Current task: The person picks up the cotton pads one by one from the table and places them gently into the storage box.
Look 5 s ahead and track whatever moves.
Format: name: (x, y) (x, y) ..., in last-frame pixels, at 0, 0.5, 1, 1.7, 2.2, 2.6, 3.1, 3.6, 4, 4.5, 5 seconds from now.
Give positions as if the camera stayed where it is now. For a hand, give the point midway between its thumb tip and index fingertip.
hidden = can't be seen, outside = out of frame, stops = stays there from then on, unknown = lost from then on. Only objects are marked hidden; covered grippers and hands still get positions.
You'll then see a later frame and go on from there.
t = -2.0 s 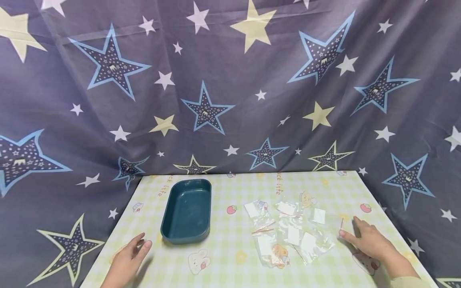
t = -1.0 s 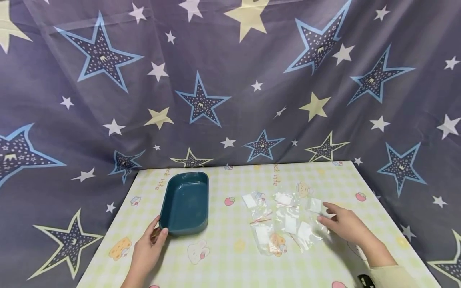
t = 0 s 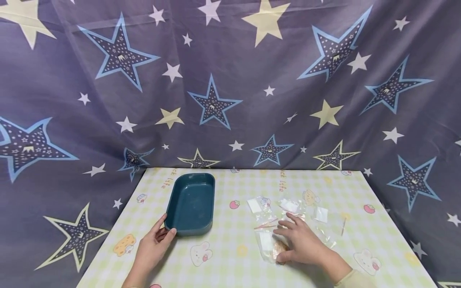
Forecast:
cotton pad in clear zip bag: (268, 243) (268, 243) (268, 243) (265, 238) (266, 238) (266, 237) (265, 236) (263, 235) (259, 234) (261, 225) (256, 219)
right hand: (269, 243) (263, 252) (263, 249) (262, 245) (263, 244) (263, 245) (262, 243) (259, 241) (256, 235) (259, 225) (253, 219)

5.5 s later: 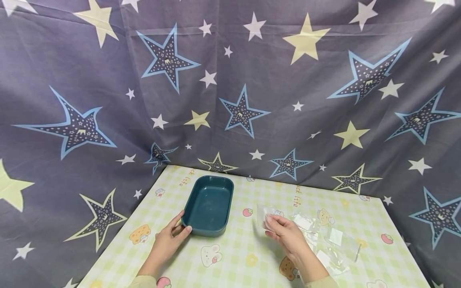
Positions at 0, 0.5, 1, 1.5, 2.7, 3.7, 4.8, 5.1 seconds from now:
cotton pad in clear zip bag: (264, 221) (248, 206) (228, 202) (215, 204) (208, 217) (210, 219) stops
right hand: (259, 216) (244, 204) (224, 203) (211, 207) (202, 216) (204, 215) (229, 216) (244, 215)

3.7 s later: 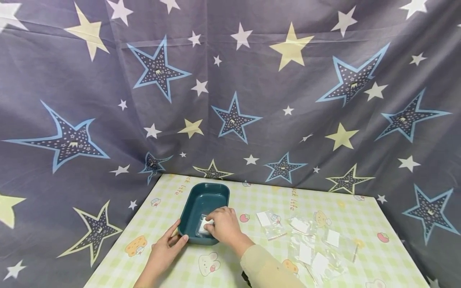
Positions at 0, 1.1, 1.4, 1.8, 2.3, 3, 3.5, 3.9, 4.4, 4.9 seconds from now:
right hand: (200, 222) (225, 221) (240, 220) (251, 218) (268, 218) (275, 217) (268, 217) (264, 217) (262, 219) (264, 226)

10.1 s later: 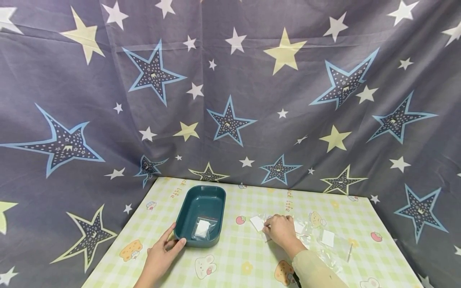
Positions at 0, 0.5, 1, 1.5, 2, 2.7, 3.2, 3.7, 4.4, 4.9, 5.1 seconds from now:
cotton pad in clear zip bag: (260, 226) (260, 227) (260, 227) (259, 226) (258, 226) (257, 225) (256, 226) (256, 226) (255, 223) (252, 218) (251, 216)
right hand: (257, 227) (257, 227) (258, 226) (257, 225) (256, 224) (254, 224) (253, 224) (253, 224) (251, 222) (249, 216) (247, 214)

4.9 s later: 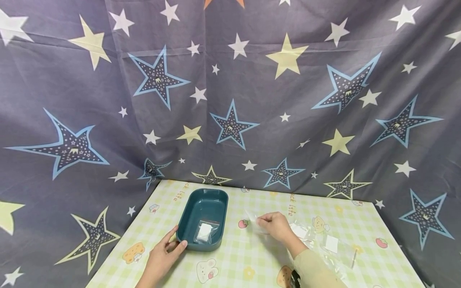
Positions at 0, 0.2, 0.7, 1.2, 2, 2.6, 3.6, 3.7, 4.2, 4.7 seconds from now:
cotton pad in clear zip bag: (254, 222) (253, 219) (244, 216) (231, 215) (212, 215) (201, 220) (199, 222) (201, 228) stops
right hand: (251, 220) (250, 218) (240, 214) (227, 214) (207, 214) (197, 218) (194, 219) stops

